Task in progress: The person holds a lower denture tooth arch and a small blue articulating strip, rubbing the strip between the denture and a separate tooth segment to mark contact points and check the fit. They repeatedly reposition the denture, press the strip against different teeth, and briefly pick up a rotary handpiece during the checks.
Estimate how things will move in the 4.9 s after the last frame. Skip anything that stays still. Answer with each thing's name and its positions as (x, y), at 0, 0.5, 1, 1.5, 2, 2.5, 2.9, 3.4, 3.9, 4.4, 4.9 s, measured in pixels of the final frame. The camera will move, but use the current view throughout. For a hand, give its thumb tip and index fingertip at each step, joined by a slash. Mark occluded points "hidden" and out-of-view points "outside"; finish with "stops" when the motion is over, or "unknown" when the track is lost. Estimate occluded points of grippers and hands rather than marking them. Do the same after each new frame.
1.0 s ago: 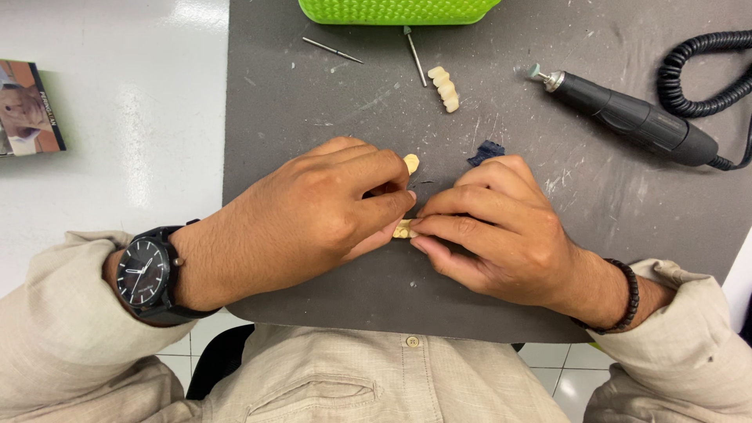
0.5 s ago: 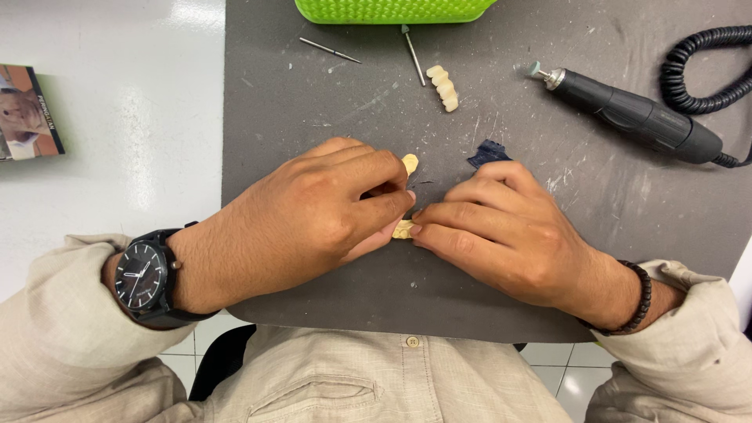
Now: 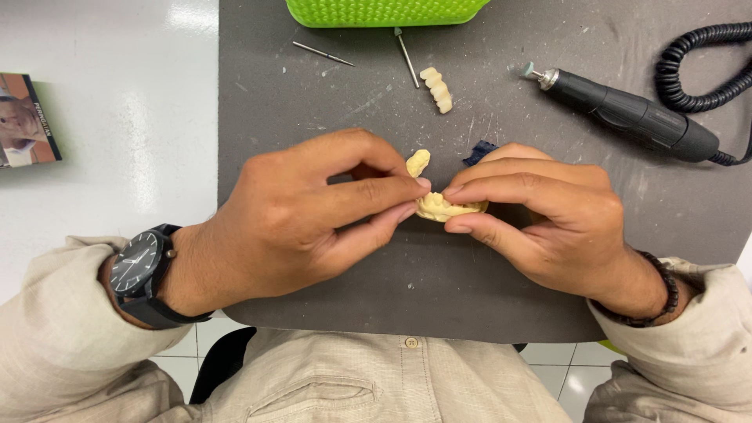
yellow lower denture arch model: (432, 204) (393, 232) (403, 225) (387, 231) (386, 232) (397, 229) (414, 217) (412, 218) (408, 212) (407, 215) (397, 224)
dark blue articulating strip: (479, 153) (479, 153) (479, 153) (479, 153) (479, 153) (479, 153) (479, 153) (479, 153) (479, 153) (483, 165) (440, 231)
left hand: (410, 209)/(424, 186) (389, 194)/(400, 182) (398, 200)/(406, 184) (394, 218)/(407, 198) (397, 218)/(404, 201) (394, 214)/(407, 195) (414, 256)/(409, 245) (415, 256)/(407, 244) (420, 258)/(427, 229) (428, 243)/(419, 220) (428, 247)/(446, 143)
right hand: (445, 225)/(456, 193) (425, 260)/(403, 235) (406, 249)/(406, 227) (405, 246)/(412, 233) (402, 247)/(403, 233) (427, 245)/(426, 218) (432, 241)/(441, 222) (436, 239)/(439, 219) (510, 176)/(527, 137) (494, 173)/(504, 157) (444, 243)/(465, 220)

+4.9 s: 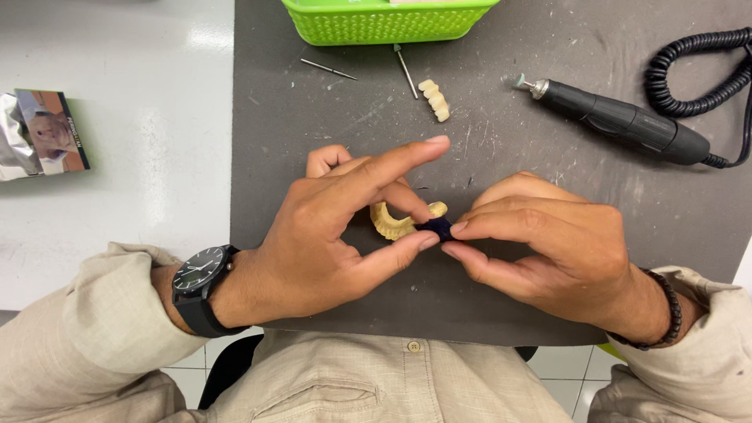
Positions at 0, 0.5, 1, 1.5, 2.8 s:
yellow lower denture arch model: (397, 223) (409, 225) (399, 217) (403, 204) (403, 202)
left hand: (428, 246)/(442, 147) (423, 245)/(445, 198) (418, 225)/(404, 213) (413, 233)/(403, 223) (411, 234)/(413, 213)
right hand: (443, 243)/(461, 220) (457, 232)/(460, 206) (447, 239)/(456, 231) (445, 234)/(462, 239) (425, 239)/(451, 245)

